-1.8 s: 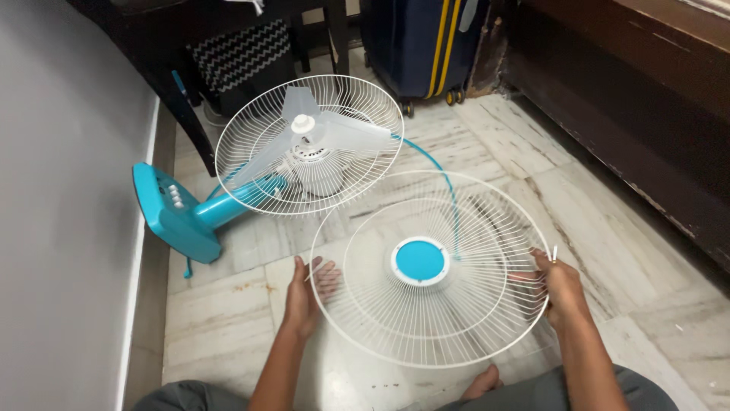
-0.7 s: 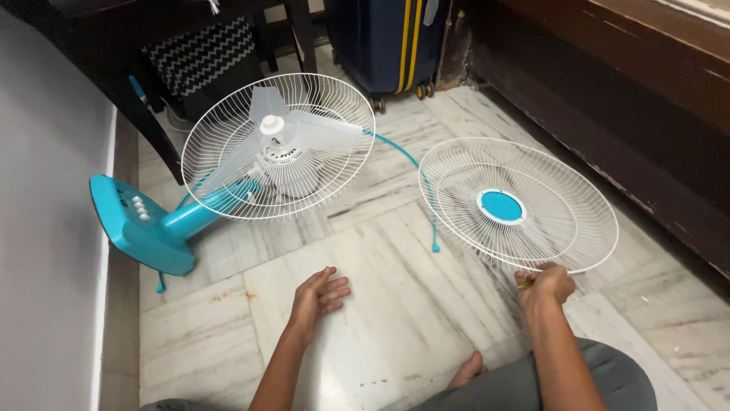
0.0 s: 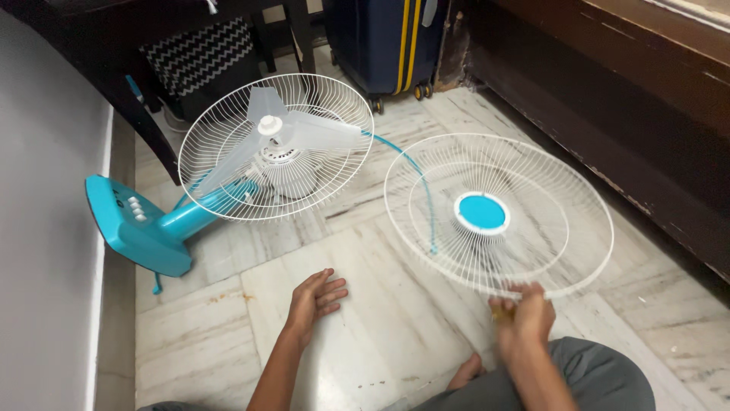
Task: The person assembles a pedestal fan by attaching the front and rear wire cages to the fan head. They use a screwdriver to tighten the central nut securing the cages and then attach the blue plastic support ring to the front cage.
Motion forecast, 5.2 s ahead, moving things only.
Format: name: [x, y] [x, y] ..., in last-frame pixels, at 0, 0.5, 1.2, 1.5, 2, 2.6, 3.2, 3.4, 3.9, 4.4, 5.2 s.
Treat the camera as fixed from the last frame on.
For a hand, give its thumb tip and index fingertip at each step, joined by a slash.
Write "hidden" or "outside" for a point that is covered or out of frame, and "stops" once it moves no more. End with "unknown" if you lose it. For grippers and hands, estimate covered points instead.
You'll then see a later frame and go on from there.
white front wire cage with blue center cap: [485, 212] [482, 183] [463, 154] [467, 156] [463, 155] [464, 157] [492, 178] [515, 185] [519, 189] [496, 183] [496, 183]
yellow screwdriver: [502, 314] [501, 260] [508, 244] [511, 237] [515, 226] [494, 249] [512, 260] [508, 263] [497, 272] [402, 269] [418, 244]
left hand: [325, 272]/[333, 271] [336, 276]/[341, 278] [345, 288]/[345, 283] [346, 288]/[346, 284] [344, 287]/[345, 283] [347, 286]/[347, 284] [346, 292]/[346, 287] [346, 293]/[347, 288] [291, 277]/[293, 269] [167, 282]/[157, 282] [159, 259]/[111, 254]
right hand: [525, 289]/[521, 285] [510, 233]/[513, 237] [495, 194]/[499, 201] [520, 198]/[511, 211] [505, 228]/[508, 231] [495, 203]/[488, 219] [530, 235]/[524, 239] [541, 243]/[537, 250] [515, 247]/[510, 250] [398, 260]/[406, 244] [375, 205]/[384, 204]

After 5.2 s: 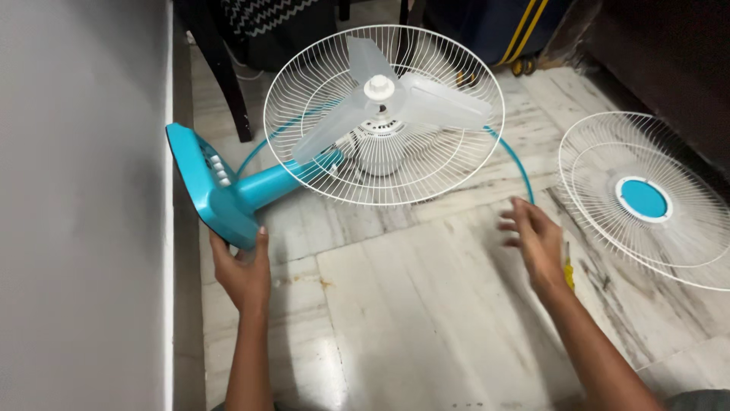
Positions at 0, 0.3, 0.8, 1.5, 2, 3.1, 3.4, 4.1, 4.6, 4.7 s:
white front wire cage with blue center cap: [644, 199] [644, 199] [644, 199] [644, 199] [644, 199] outside outside [442, 127] [420, 134] [417, 129]
blue fan body with blades and rear cage: [358, 148] [356, 147] [365, 175] [379, 189] [389, 178] [382, 182] [376, 192] stops
left hand: [262, 231]/[212, 218] [242, 228]/[215, 216] [220, 243]/[199, 230] [215, 239]/[152, 223] [326, 190]/[300, 176] [289, 211]/[283, 203] [279, 221]/[271, 212] [253, 229]/[281, 206] [258, 233]/[269, 194] [261, 239]/[268, 200]
right hand: [516, 204]/[514, 200] [453, 172]/[458, 161] [467, 234]/[487, 217] [529, 251]/[510, 256] [618, 248]/[645, 214] outside outside [640, 204]/[627, 203] [658, 196]/[565, 174] [625, 216]/[555, 185]

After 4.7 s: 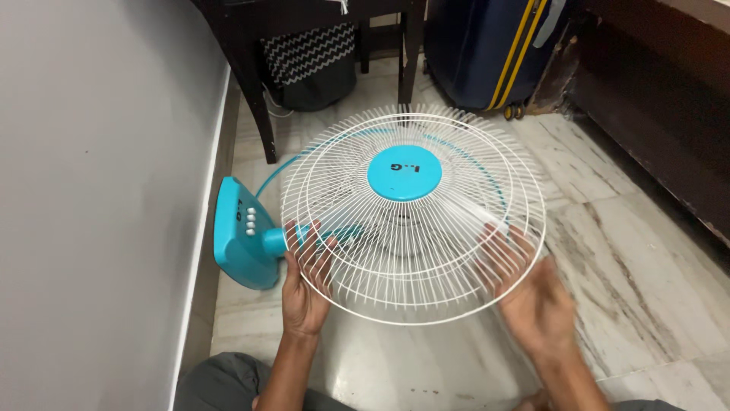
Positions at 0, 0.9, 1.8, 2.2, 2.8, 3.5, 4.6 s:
white front wire cage with blue center cap: [406, 180] [418, 194] [445, 179] [442, 181] [452, 177] [416, 179] [410, 179]
left hand: [286, 255]/[293, 225] [292, 247]/[306, 221] [337, 255]/[320, 228] [347, 248]/[326, 221] [357, 251]/[342, 226] [323, 263]/[315, 242] [317, 259]/[309, 240]
right hand: [548, 254]/[509, 227] [552, 239]/[535, 214] [492, 230]/[520, 193] [459, 243]/[467, 206] [536, 231]/[559, 225] [511, 234]/[540, 215] [506, 234]/[534, 214]

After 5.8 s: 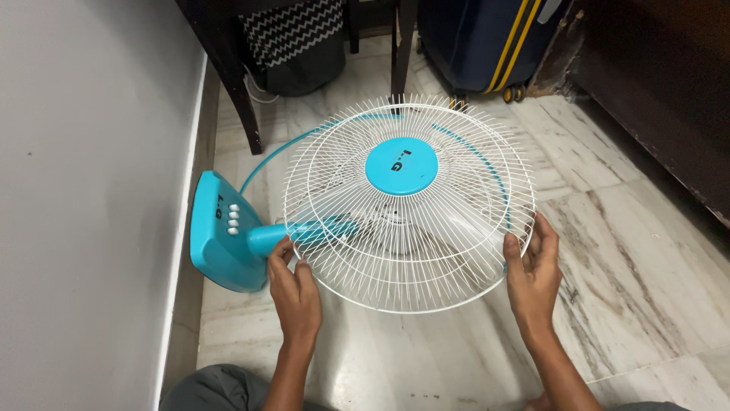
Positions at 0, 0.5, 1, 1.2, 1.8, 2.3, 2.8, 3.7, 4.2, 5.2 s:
blue plastic support ring: [371, 115] [371, 115] [371, 115] [371, 115] [371, 115] [371, 115] [371, 115] [361, 104] [375, 76] outside
left hand: [301, 264]/[291, 239] [300, 263]/[290, 238] [300, 263]/[291, 239] [299, 263]/[291, 240] [291, 261]/[285, 240] [251, 258]/[257, 250] [206, 269]/[198, 256] [227, 219]/[220, 212] [192, 199]/[190, 193] [558, 253]/[549, 232]
right hand: [511, 237]/[537, 214] [510, 238]/[537, 216] [510, 237]/[536, 215] [512, 238]/[542, 216] [562, 240]/[567, 220] [537, 270]/[551, 264] [474, 273]/[478, 255] [502, 241]/[510, 235] [559, 235]/[561, 226] outside

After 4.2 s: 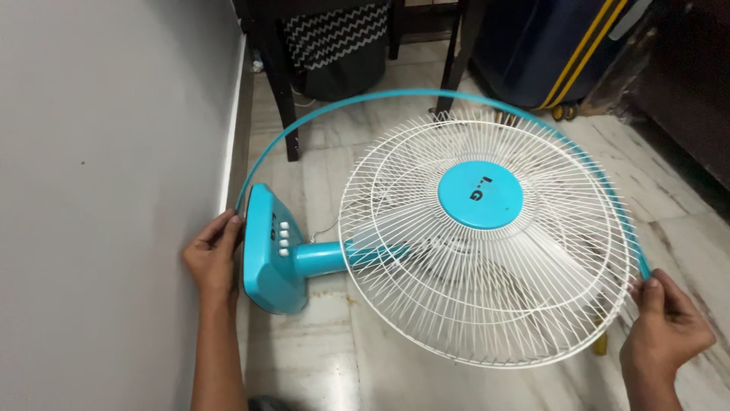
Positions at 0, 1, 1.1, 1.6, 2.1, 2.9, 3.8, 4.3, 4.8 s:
blue plastic support ring: [445, 94] outside outside outside outside outside outside outside outside
left hand: [235, 220]/[232, 212] outside/[725, 319] outside outside outside outside/[729, 354] [698, 358]/[697, 344] [694, 378]/[690, 364] [681, 401]/[680, 378]
right hand: [651, 285]/[652, 274] outside outside outside outside outside [713, 372]/[719, 366] [717, 368]/outside outside

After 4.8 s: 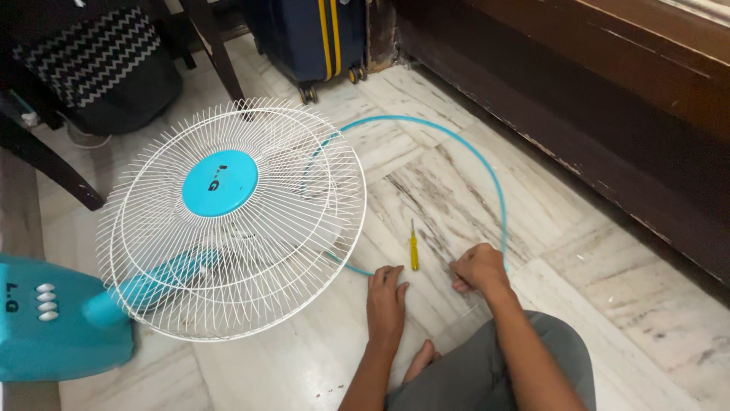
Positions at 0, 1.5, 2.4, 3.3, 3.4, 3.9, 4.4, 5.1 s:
left hand: [406, 286]/[402, 269] [397, 277]/[395, 267] [398, 277]/[393, 266] [400, 278]/[398, 272] [400, 280]/[395, 270] [395, 275]/[388, 264] [386, 272]/[385, 264] [378, 267]/[390, 283]
right hand: [454, 265]/[457, 275] [403, 269]/[400, 268] [402, 261]/[401, 259] [400, 259]/[400, 256] [401, 259]/[401, 256] [401, 261]/[400, 259] [401, 262]/[400, 261] [394, 268]/[389, 261]

